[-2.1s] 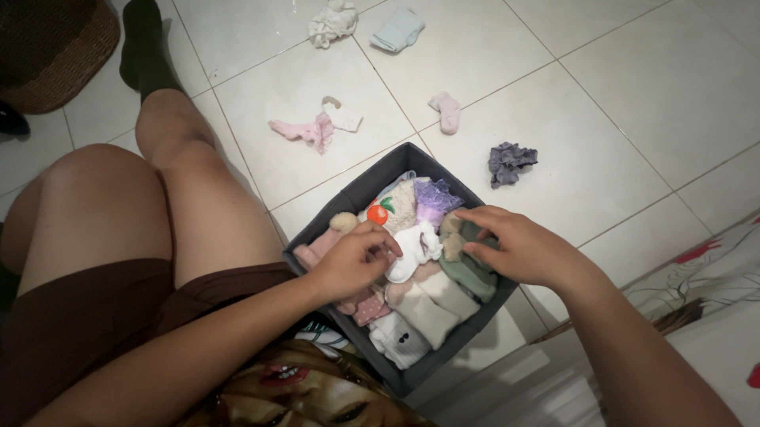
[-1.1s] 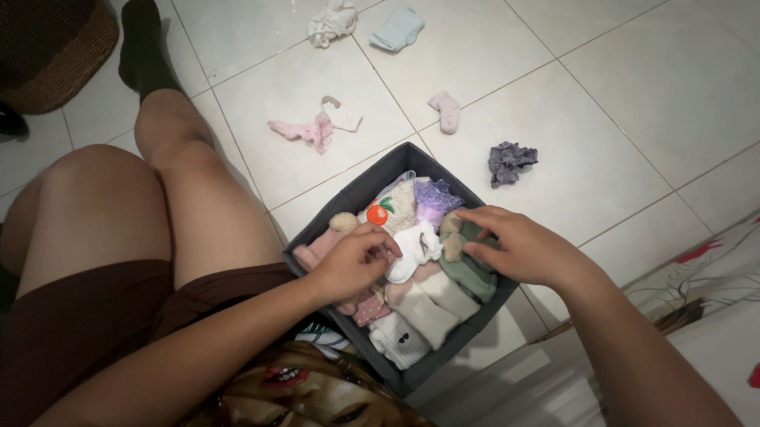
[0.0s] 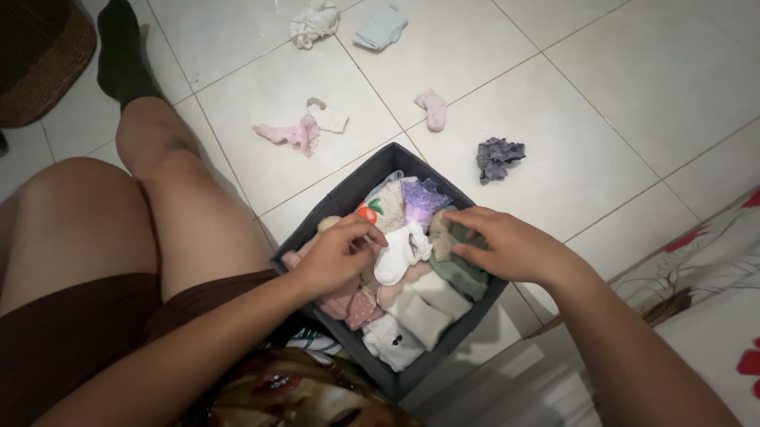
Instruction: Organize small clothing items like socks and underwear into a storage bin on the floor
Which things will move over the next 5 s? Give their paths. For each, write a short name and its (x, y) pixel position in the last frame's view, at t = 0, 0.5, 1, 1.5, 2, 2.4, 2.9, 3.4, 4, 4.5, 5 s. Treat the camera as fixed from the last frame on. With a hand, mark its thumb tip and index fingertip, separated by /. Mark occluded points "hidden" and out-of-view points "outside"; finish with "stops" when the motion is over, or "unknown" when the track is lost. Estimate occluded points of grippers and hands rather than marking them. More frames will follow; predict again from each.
light blue folded garment: (381, 28) (381, 28) (381, 28) (381, 28) (381, 28) (381, 27) (370, 96) (364, 143) (409, 226) (424, 249) (416, 209)
left hand: (368, 251)/(383, 243) (330, 205)/(346, 180) (329, 217)/(343, 186) (354, 136)/(359, 128) (373, 79)/(374, 65) (369, 71)/(375, 49) (362, 80)/(356, 76) (317, 133)/(302, 131) (385, 220)/(369, 217) (420, 269)/(417, 220) (385, 231)/(404, 211)
right hand: (458, 249)/(446, 217) (469, 234)/(459, 187) (469, 243)/(457, 191) (484, 204)/(496, 150) (515, 175)/(510, 150) (522, 174)/(515, 150) (510, 184)/(508, 155) (470, 211)/(469, 172) (450, 245)/(442, 205) (455, 226)/(453, 199) (455, 233)/(446, 185)

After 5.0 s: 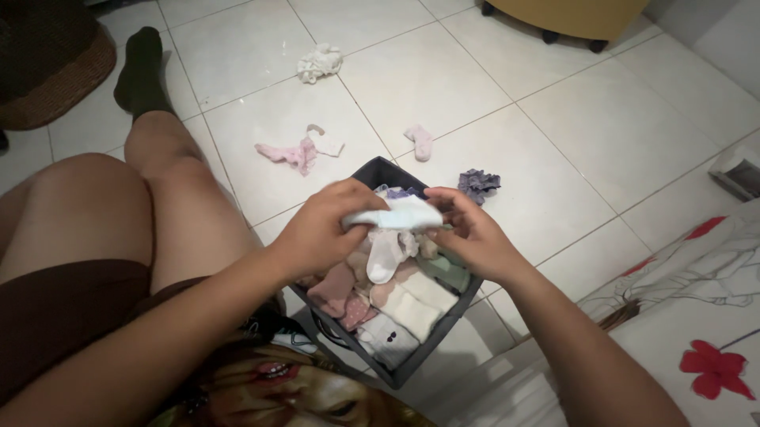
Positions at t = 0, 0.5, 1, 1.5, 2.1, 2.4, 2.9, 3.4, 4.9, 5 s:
light blue folded garment: (398, 215) (377, 198) (404, 226) (411, 211) (400, 228) (396, 227) (385, 233) (357, 201) (368, 192) (366, 194)
left hand: (369, 227)/(387, 209) (359, 211)/(372, 189) (383, 265)/(405, 246) (385, 269)/(385, 202) (395, 253)/(395, 213) (403, 250)/(397, 225) (388, 251)/(389, 188) (363, 225)/(365, 183) (364, 235)/(376, 190) (361, 232)/(372, 185)
right hand: (432, 235)/(426, 193) (434, 239)/(414, 199) (446, 234)/(414, 200) (468, 215)/(436, 179) (479, 236)/(426, 191) (466, 233)/(427, 193) (427, 255)/(415, 196) (429, 245)/(433, 184) (431, 246)/(426, 201) (431, 246)/(425, 202)

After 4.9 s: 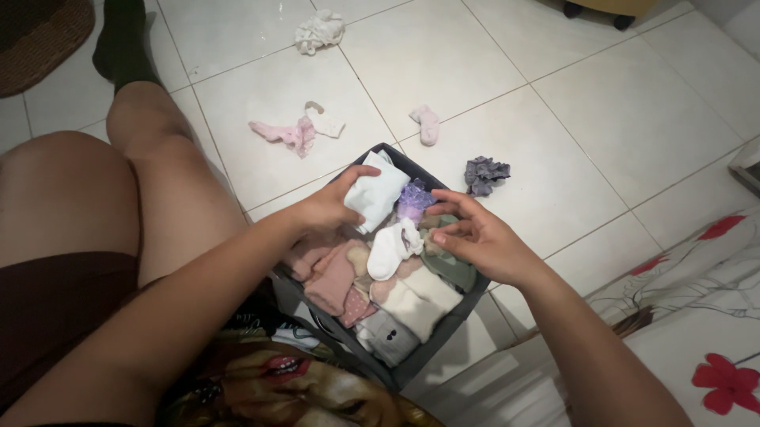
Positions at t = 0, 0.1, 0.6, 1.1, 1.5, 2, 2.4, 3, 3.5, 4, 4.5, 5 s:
white frilly baby sock: (392, 249) (392, 249) (392, 249) (392, 249) (392, 249) (396, 247) (382, 231) (377, 188) (380, 201) (397, 232) (429, 295) (420, 306)
left hand: (366, 225)/(380, 177) (362, 221)/(375, 171) (364, 214)/(375, 176) (371, 231)/(386, 178) (371, 229)/(395, 183) (391, 258)/(405, 216) (376, 235)/(381, 217) (368, 194)/(372, 172) (375, 201)/(383, 180) (385, 228)/(403, 217) (421, 287)/(440, 279) (412, 311)/(428, 310)
right hand: (438, 242)/(434, 192) (437, 242)/(433, 193) (437, 242)/(431, 198) (436, 243)/(429, 201) (440, 238)/(434, 199) (458, 214)/(455, 190) (453, 223)/(448, 201) (451, 227)/(444, 207) (449, 230)/(444, 207) (446, 233)/(440, 211) (449, 226)/(444, 206) (453, 222)/(443, 198)

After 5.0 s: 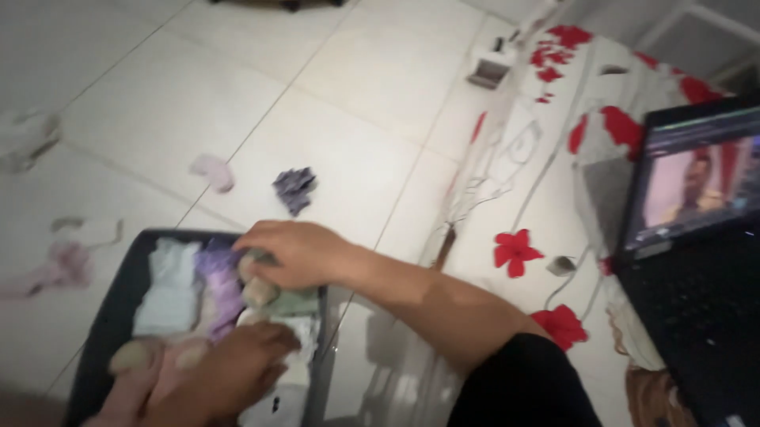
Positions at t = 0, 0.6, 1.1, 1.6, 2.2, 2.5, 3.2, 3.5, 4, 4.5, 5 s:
pale pink baby sock: (214, 171) (214, 171) (214, 171) (214, 171) (214, 171) (214, 171) (204, 169) (231, 157) (209, 268) (238, 314) (281, 333)
left hand: (285, 362)/(300, 348) (279, 357)/(304, 337) (257, 343)/(284, 315) (240, 320)/(262, 303) (191, 280)/(199, 258) (192, 201)/(193, 187) (219, 203)/(226, 191) (224, 168)/(219, 157) (192, 279)/(184, 256) (214, 322)/(215, 301) (261, 335)/(260, 317)
right hand: (250, 267)/(232, 249) (255, 262)/(240, 239) (294, 165)/(286, 154) (321, 158)/(305, 144) (301, 167)/(285, 169) (301, 162)/(287, 164) (309, 155)/(288, 173) (289, 172)/(277, 173) (237, 276)/(222, 243) (268, 304)/(270, 302) (308, 310)/(315, 312)

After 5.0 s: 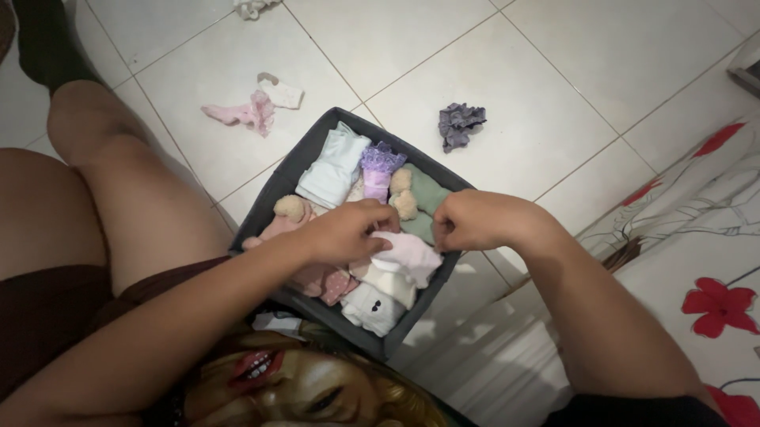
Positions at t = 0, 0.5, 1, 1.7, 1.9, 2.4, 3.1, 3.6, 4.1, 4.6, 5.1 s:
pale pink baby sock: (408, 253) (420, 257) (423, 263) (404, 257) stops
white baby sock with beige toe: (280, 93) (280, 93) (280, 93) (280, 93) (280, 93) (280, 93) (280, 93) (299, 94) (311, 95) (375, 190) (386, 208)
left hand: (390, 245)/(394, 230) (397, 268)/(404, 261) (401, 271)/(414, 254) (342, 165)/(352, 163) (344, 168)/(349, 166) (290, 129)/(295, 123) (304, 129)/(306, 108) (303, 109)/(298, 95) (310, 107)/(276, 47) (369, 188)/(379, 156) (378, 210)/(392, 177)
right hand: (444, 246)/(448, 252) (438, 242)/(435, 248) (429, 217)/(431, 218) (426, 192)/(421, 184) (425, 195)/(419, 184) (418, 206)/(413, 139) (425, 193)/(424, 131) (425, 187)/(428, 128) (415, 192)/(412, 142) (409, 202)/(406, 150) (410, 195)/(402, 167)

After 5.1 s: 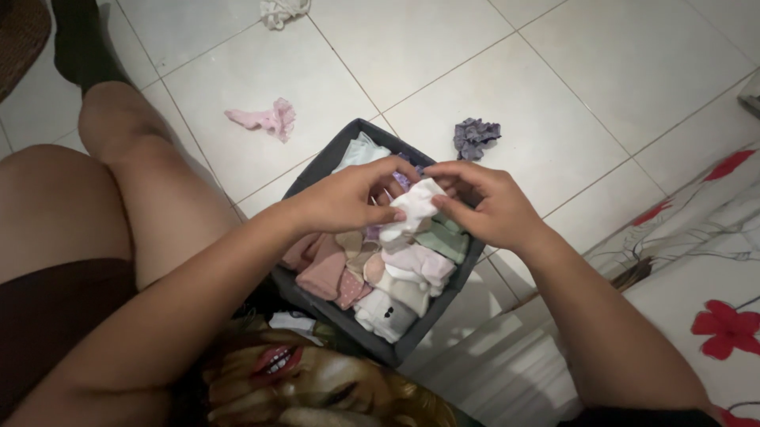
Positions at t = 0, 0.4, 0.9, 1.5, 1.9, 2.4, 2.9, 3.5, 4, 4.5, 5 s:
white baby sock with beige toe: (411, 210) (421, 199) (416, 211) (411, 215) (411, 214) (416, 217) (428, 251) stops
left hand: (402, 212)/(416, 181) (407, 225)/(423, 184) (398, 214)/(414, 181) (399, 213)/(416, 174) (403, 209)/(414, 171) (410, 234)/(414, 200) (404, 237)/(408, 220) (391, 219)/(411, 204) (395, 218)/(411, 206) (390, 211)/(408, 201) (303, 116)/(311, 105)
right hand: (433, 199)/(427, 172) (445, 189)/(434, 161) (440, 206)/(426, 185) (433, 209)/(422, 171) (454, 214)/(423, 187) (440, 214)/(444, 217) (455, 248)/(460, 254) (444, 241)/(440, 236) (450, 192)/(439, 168) (453, 178)/(454, 144) (454, 174)/(453, 146)

